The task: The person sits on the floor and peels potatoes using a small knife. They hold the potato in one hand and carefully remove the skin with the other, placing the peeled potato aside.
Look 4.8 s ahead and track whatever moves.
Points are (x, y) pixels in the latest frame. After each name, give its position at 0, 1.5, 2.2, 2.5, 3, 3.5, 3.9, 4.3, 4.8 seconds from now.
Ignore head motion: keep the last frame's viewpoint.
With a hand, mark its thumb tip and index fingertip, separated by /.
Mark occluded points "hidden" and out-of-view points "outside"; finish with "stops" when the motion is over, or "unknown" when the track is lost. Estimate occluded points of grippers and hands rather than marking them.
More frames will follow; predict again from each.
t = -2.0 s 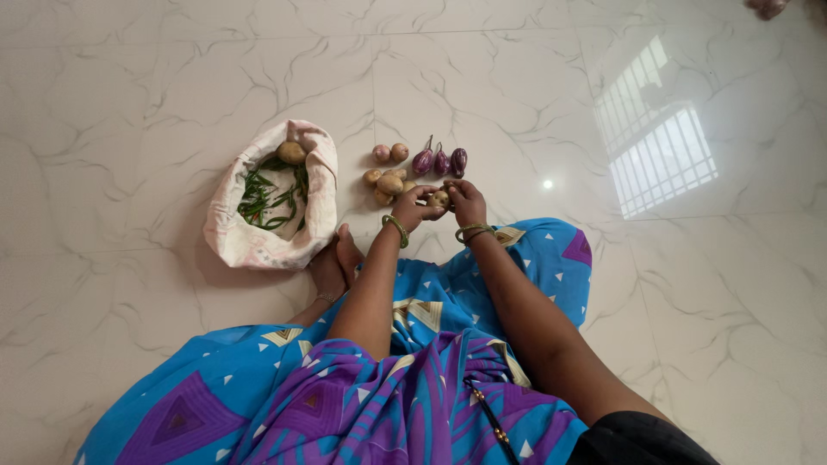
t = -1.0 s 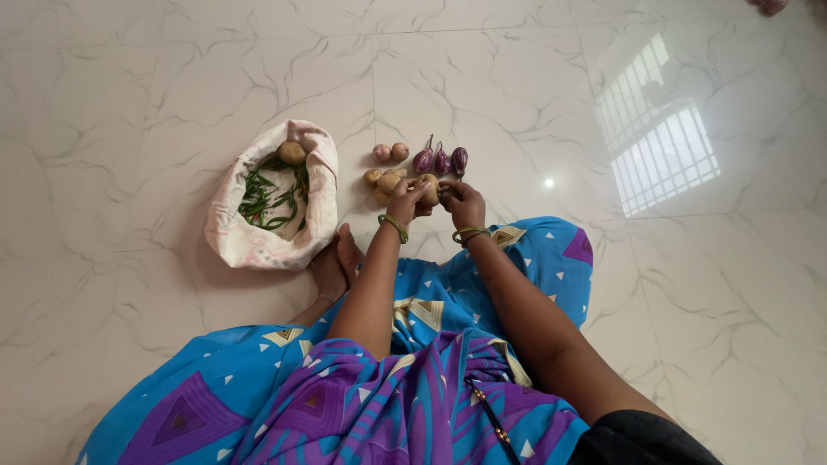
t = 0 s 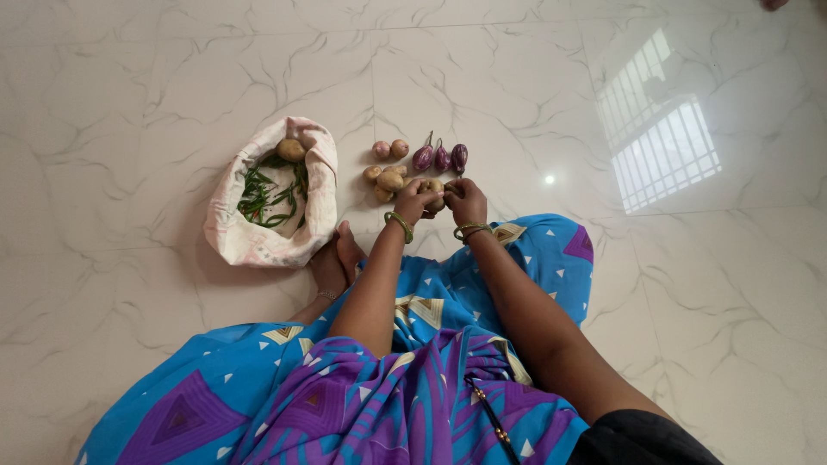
light brown potato: (432, 195) (419, 195) (412, 191) (427, 200) (426, 204) (410, 190) (423, 196) (414, 197) (409, 196)
small dark knife: (451, 190) (439, 196) (433, 197) (444, 190) (440, 191) (427, 202) (443, 192) (430, 200) (424, 205)
left hand: (440, 193)/(434, 185) (431, 181)/(414, 180) (418, 174)/(412, 182) (433, 182)/(429, 192) (430, 180)/(426, 194) (404, 170)/(403, 178) (422, 174)/(425, 191) (419, 178)/(417, 187) (418, 177)/(413, 183)
right hand: (446, 192)/(451, 186) (434, 198)/(437, 191) (430, 200)/(430, 192) (441, 190)/(441, 183) (436, 192)/(436, 185) (424, 204)/(424, 198) (438, 194)/(439, 187) (426, 203)/(427, 197) (419, 209)/(419, 201)

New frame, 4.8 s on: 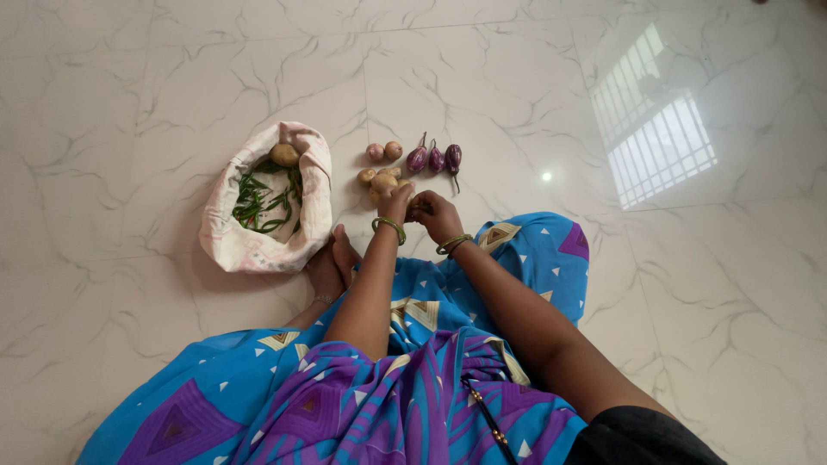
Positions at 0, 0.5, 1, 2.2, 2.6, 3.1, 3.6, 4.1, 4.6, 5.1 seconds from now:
right hand: (414, 212)/(414, 203) (429, 199)/(429, 192) (426, 204)/(425, 197) (416, 213)/(415, 206) (428, 204)/(427, 195) (423, 207)/(427, 196) (423, 207)/(422, 198) (420, 208)/(419, 200) (416, 209)/(416, 201) (423, 203)/(423, 196)

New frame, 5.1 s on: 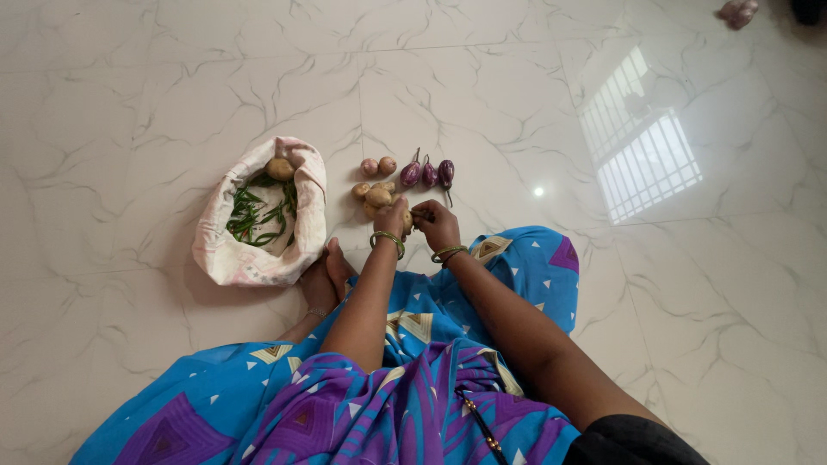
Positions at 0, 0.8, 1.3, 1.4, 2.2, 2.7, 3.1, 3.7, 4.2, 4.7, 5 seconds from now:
right hand: (417, 219)/(417, 211) (410, 226)/(410, 216) (415, 225)/(416, 217) (409, 232)/(409, 222) stops

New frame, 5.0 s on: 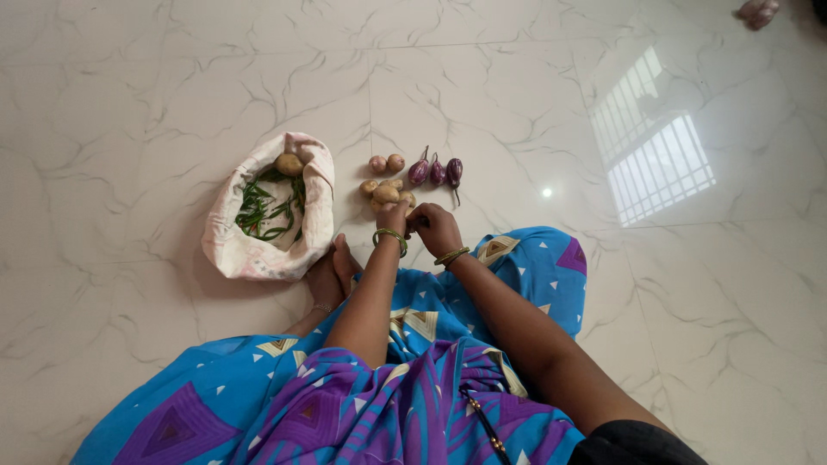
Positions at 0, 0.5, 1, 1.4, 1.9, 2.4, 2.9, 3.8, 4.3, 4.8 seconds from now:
small dark knife: (416, 221) (415, 222) (417, 223) (416, 221) (417, 221) (417, 222) (431, 210) (435, 208) (426, 210) (421, 219)
left hand: (408, 197)/(408, 210) (404, 194)/(405, 205) (404, 193)/(408, 204) (408, 197)/(410, 211) (410, 199)/(412, 215) (403, 192)/(405, 200) (414, 198)/(416, 207) (424, 194)/(419, 210) (407, 190)/(411, 200) (397, 189)/(402, 195)
right hand: (414, 224)/(413, 218) (414, 225)/(414, 219) (415, 228)/(415, 220) (413, 227)/(413, 218) (414, 228)/(413, 219) (416, 226)/(414, 222) (428, 215)/(429, 209) (431, 210)/(432, 203) (424, 216)/(425, 209) (416, 222)/(416, 216)

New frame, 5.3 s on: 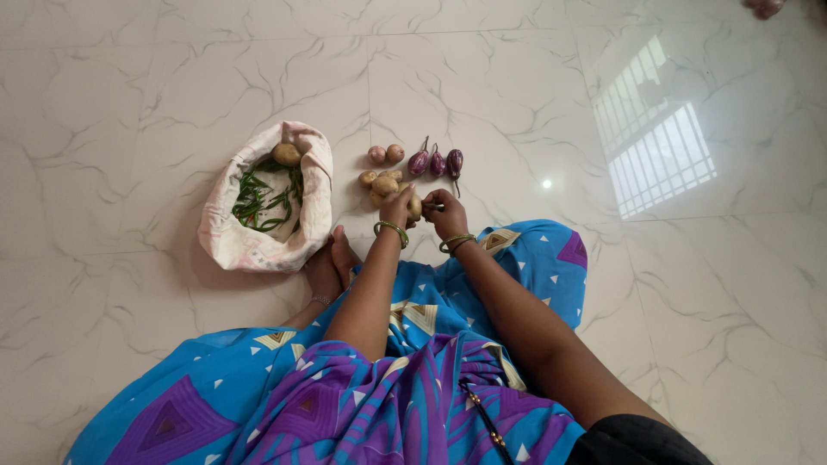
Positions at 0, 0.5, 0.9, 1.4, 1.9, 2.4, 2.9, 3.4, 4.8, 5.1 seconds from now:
right hand: (426, 209)/(427, 204) (426, 205)/(427, 199) (419, 212)/(417, 206) (431, 204)/(431, 197) (415, 215)/(418, 211) (431, 209)/(427, 205) (418, 211)/(420, 206) (429, 202)/(429, 196) (416, 220)/(411, 212) (410, 223)/(414, 208)

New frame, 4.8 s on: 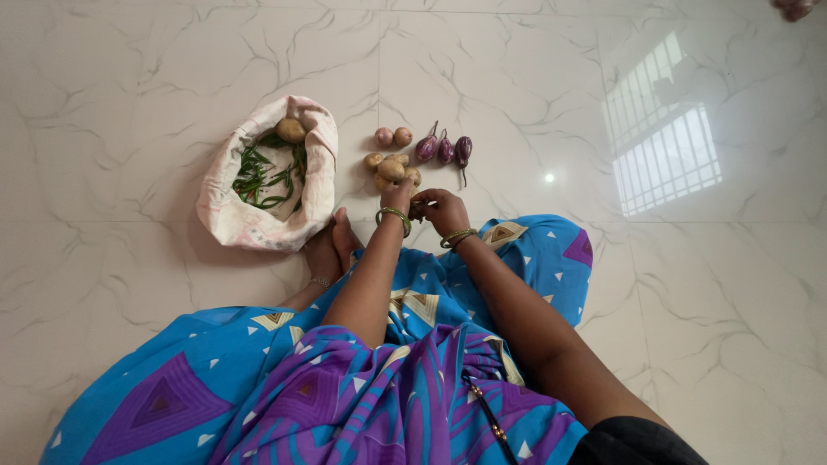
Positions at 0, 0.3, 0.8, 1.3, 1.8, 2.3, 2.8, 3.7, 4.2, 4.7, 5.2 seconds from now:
light brown potato: (408, 201) (408, 203) (411, 203) (408, 202) (420, 201) (432, 199) (420, 202) (435, 200) (423, 200) (429, 200) hidden
small dark knife: (423, 204) (422, 204) (423, 205) (424, 204) (434, 195) (446, 189) (432, 194) (447, 188) (433, 196) (441, 190) (452, 185)
left hand: (412, 174)/(409, 184) (412, 174)/(405, 181) (412, 171)/(411, 187) (411, 174)/(413, 187) (420, 174)/(416, 190) (435, 180)/(431, 191) (421, 172)/(421, 189) (436, 177)/(438, 190) (425, 175)/(426, 186) (434, 175)/(430, 195) (445, 178)/(437, 200)
right hand: (420, 209)/(416, 200) (414, 211)/(419, 197) (417, 212)/(424, 198) (423, 208)/(422, 198) (431, 199)/(432, 192) (443, 191)/(444, 185) (430, 197)/(431, 191) (442, 187)/(442, 185) (428, 197)/(428, 191) (436, 189)/(441, 188) (444, 185)/(448, 189)

